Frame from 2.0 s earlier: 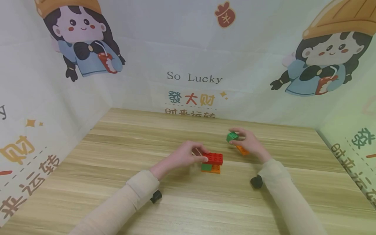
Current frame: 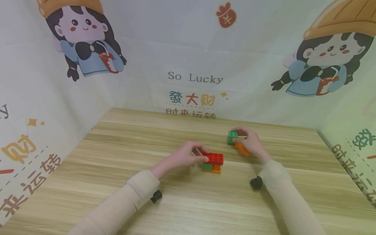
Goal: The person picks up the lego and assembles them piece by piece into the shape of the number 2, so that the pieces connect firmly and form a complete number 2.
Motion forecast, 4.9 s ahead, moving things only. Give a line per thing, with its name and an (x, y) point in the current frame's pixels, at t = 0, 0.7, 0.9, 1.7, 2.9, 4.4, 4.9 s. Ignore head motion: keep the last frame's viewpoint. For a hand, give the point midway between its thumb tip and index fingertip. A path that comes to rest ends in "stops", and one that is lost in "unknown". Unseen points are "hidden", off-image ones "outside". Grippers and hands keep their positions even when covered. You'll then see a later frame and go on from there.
green square lego brick: (233, 138) (229, 136) (228, 137) (223, 144) (220, 152) stops
right hand: (225, 133) (222, 133) (220, 134) (216, 140) (214, 148) stops

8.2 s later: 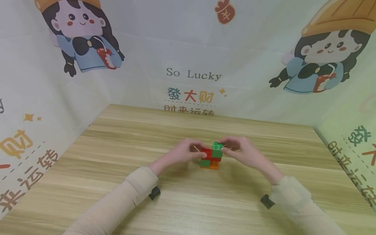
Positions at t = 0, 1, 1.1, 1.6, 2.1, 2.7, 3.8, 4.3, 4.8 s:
right hand: (213, 144) (212, 145) (212, 145) (212, 145) (212, 145) (212, 145) (217, 139) (224, 136) (228, 134)

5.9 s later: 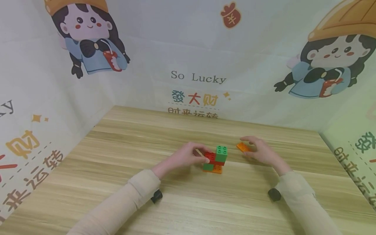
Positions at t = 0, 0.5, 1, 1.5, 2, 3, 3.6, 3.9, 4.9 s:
flat orange lego plate: (244, 148) (245, 149) (244, 148) (241, 146) (237, 141) (229, 134) (225, 131) (224, 131) (222, 137)
right hand: (234, 144) (234, 147) (235, 147) (234, 145) (230, 140) (225, 134) (223, 132) (221, 132) (219, 136)

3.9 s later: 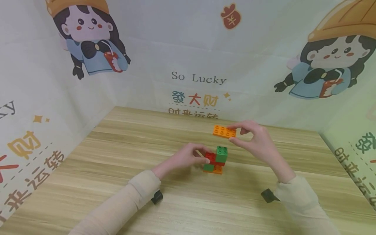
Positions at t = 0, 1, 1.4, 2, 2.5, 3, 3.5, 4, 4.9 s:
flat orange lego plate: (224, 132) (222, 137) (220, 141) (219, 144) (218, 146) stops
right hand: (222, 132) (220, 137) (218, 140) (217, 144) (216, 145) stops

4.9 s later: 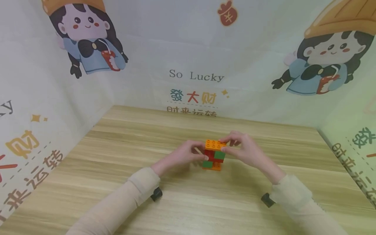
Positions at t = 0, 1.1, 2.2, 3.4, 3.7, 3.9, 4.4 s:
green square lego brick: (219, 155) (219, 150) (219, 142) (219, 138) (218, 139) (218, 140) (217, 143)
flat orange lego plate: (216, 145) (216, 140) (216, 133) (215, 131) (214, 133) (214, 134) (213, 137)
red, green and orange lego stack: (212, 161) (212, 159) (212, 157) (212, 153) (212, 154) (212, 154) (211, 157)

